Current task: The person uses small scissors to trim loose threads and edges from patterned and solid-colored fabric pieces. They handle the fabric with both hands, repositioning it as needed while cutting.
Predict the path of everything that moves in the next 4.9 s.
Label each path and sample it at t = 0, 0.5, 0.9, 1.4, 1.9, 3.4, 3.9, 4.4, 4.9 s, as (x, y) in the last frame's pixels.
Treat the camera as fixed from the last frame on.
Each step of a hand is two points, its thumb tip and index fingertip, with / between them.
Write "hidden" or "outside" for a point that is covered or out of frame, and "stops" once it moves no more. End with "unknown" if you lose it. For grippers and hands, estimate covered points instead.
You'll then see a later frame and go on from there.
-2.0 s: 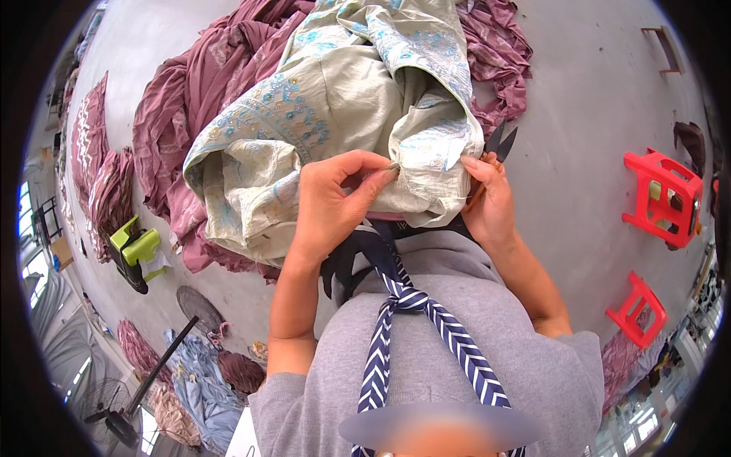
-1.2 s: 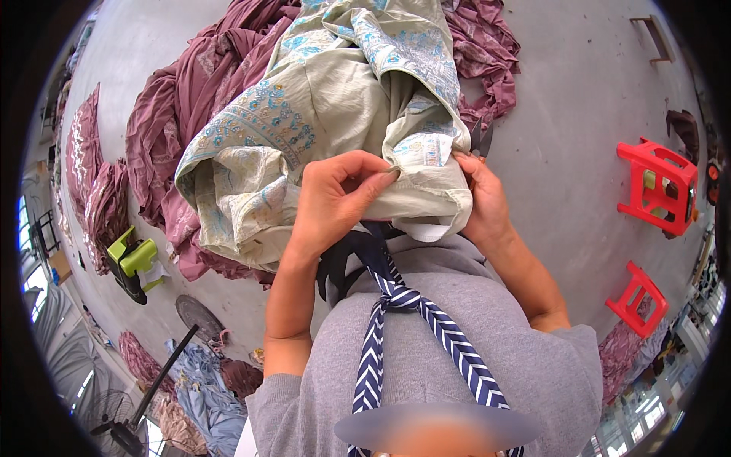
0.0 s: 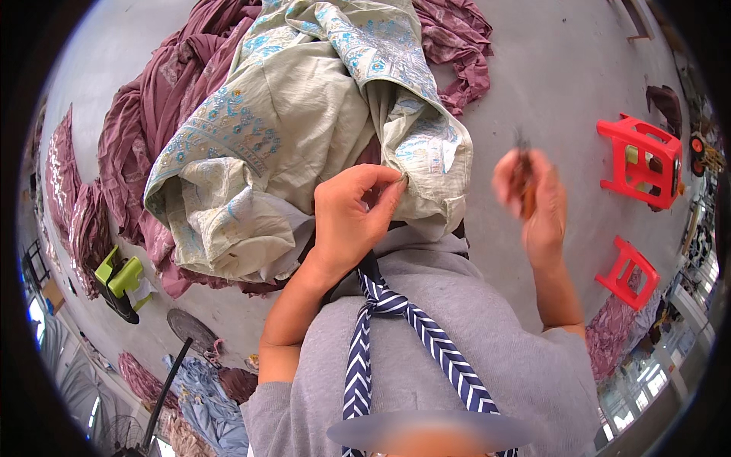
small orange-handled thread scissors: (524, 177) (444, 216) (445, 211) (448, 210) (441, 205) (465, 167) (482, 163) (501, 163) (480, 157)
left hand: (398, 187)/(395, 182) (407, 189)/(404, 184) (407, 190)/(405, 183) (410, 192)/(409, 184) (412, 191)/(411, 181) (419, 196)/(414, 186) (408, 176)/(408, 178) (355, 117)/(378, 119) (383, 116)/(392, 151)
right hand: (532, 174)/(508, 164) (449, 193)/(437, 239) (452, 186)/(439, 230) (452, 186)/(439, 228) (450, 186)/(438, 224) (438, 176)/(445, 182) (458, 173)/(455, 174) (478, 164)/(476, 174) (451, 170)/(457, 171)

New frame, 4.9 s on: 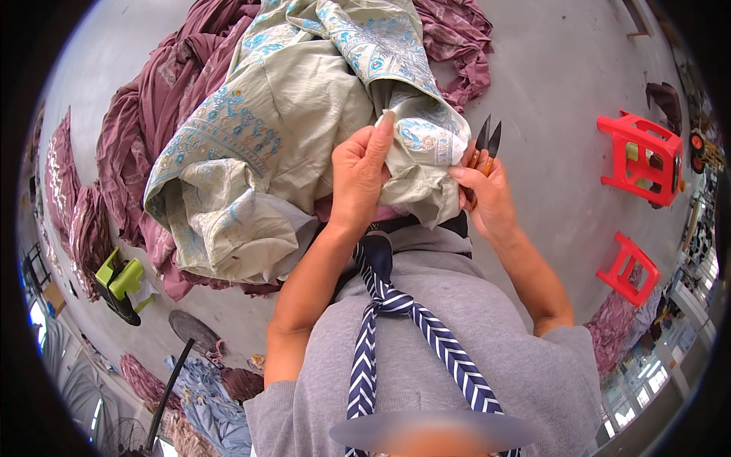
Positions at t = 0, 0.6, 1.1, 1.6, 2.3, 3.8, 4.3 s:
small orange-handled thread scissors: (483, 155) (472, 150) (477, 156) (474, 161) (480, 164) (467, 199) (464, 198)
left hand: (385, 116)/(394, 151) (395, 151)/(391, 178) (386, 157)/(388, 183) (416, 199)/(398, 185) (410, 189)/(404, 178) (433, 178)/(431, 172) (431, 175)/(429, 171)
right hand: (454, 169)/(460, 170) (459, 169)/(443, 159) (460, 177)/(449, 164) (454, 180)/(450, 174) (460, 181)/(458, 176) (478, 184)/(460, 224) (476, 186)/(459, 226)

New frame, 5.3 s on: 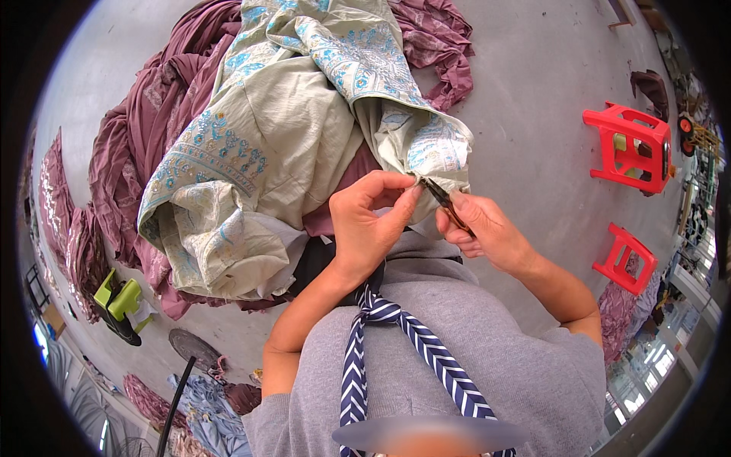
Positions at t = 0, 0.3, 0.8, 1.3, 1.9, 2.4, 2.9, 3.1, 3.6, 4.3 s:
small orange-handled thread scissors: (448, 206) (449, 202) (455, 193) (460, 184) (462, 195) (457, 196) (451, 209) stops
left hand: (415, 191)/(410, 183) (417, 195)/(414, 185) (414, 193)/(410, 182) (410, 201)/(410, 189) (410, 199)/(406, 194) (414, 205)/(412, 198) (419, 201)/(419, 198) (418, 199)/(418, 194) stops
right hand: (458, 191)/(444, 232) (457, 189)/(444, 226) (456, 201)/(465, 194) (438, 194)/(440, 194) (432, 202)/(433, 202) (433, 199)/(435, 200) (462, 199)/(453, 211) (458, 203)/(449, 238) (458, 199)/(449, 234) (457, 198)/(448, 232)

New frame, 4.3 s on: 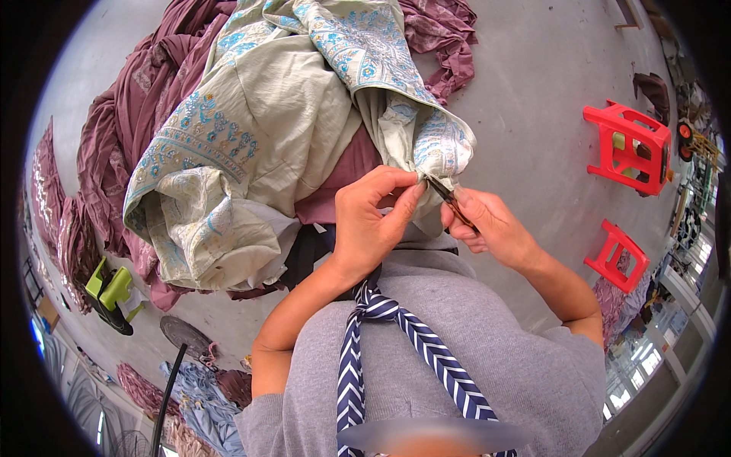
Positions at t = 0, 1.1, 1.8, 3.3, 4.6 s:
right hand: (460, 191)/(449, 226) (462, 189)/(455, 227) (444, 204)/(451, 195) (442, 200)/(445, 186) (458, 194)/(450, 230)

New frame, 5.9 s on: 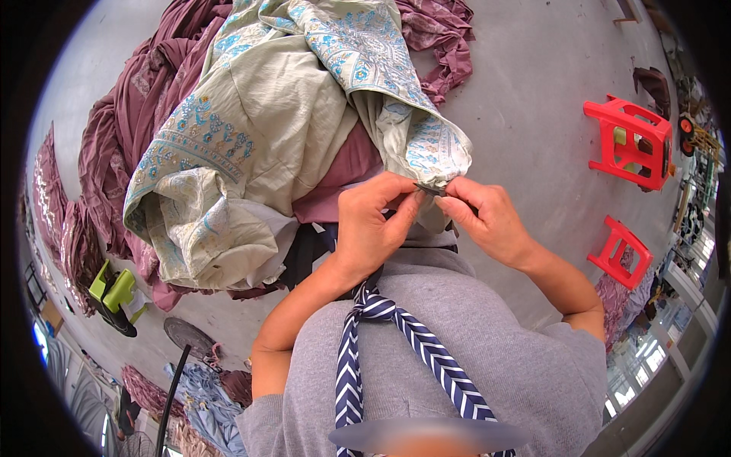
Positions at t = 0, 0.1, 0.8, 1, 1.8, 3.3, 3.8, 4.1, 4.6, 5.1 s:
small orange-handled thread scissors: (439, 192) (465, 180) (459, 179) (458, 188) (449, 196) (442, 191) (438, 192) (476, 181) (459, 176) (454, 194)
left hand: (419, 194)/(416, 188) (415, 194)/(415, 189) (417, 191)/(414, 192) (420, 191)/(417, 187) (417, 188)/(418, 182) (414, 191)/(411, 186) (414, 211)/(422, 200) (412, 199)/(414, 193) (410, 198)/(406, 197) (412, 186)/(409, 181)
right hand: (441, 203)/(449, 203) (448, 196)/(457, 189) (437, 185)/(442, 184) (438, 189)/(445, 184) (459, 187)/(458, 224) (450, 185)/(450, 215) (439, 201)/(442, 201) (447, 194)/(450, 171) (434, 184)/(438, 182) (434, 196)/(437, 185)

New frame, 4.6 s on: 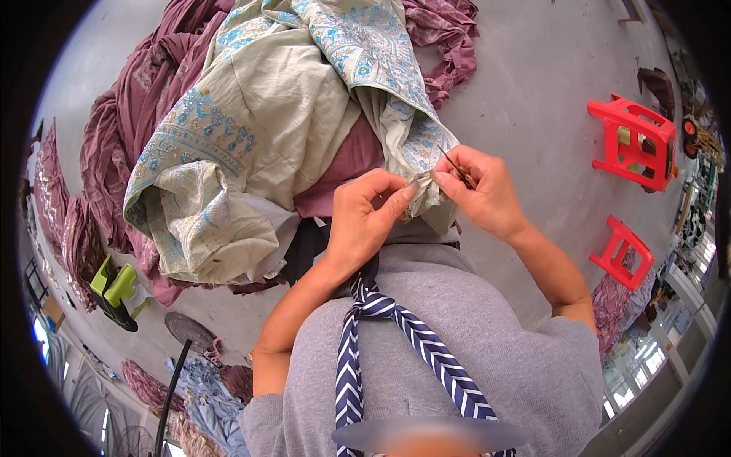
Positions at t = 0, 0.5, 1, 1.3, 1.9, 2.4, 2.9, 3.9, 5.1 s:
pale green embroidered garment: (292, 110) (292, 109) (267, 87) (258, 82) (139, 155) (212, 112) (233, 123) (235, 91) (210, 104)
small orange-handled thread scissors: (461, 173) (457, 190) (452, 158) (442, 143) (284, 141) (338, 101) (395, 103) (357, 79) (330, 73)
left hand: (412, 193)/(408, 193) (414, 182)/(411, 176) (418, 167)/(419, 161) (415, 162)/(416, 152) (219, 261)/(215, 245) (276, 147)/(278, 141) (185, 262)/(173, 256) (180, 18)/(181, 26) (115, 100)/(120, 96)
right hand: (436, 180)/(441, 178) (436, 192)/(440, 181) (439, 168)/(441, 156) (423, 157)/(426, 159) (242, 221)/(244, 210) (299, 115)/(306, 113) (357, 119)/(356, 118) (332, 96)/(333, 101) (307, 91)/(309, 97)

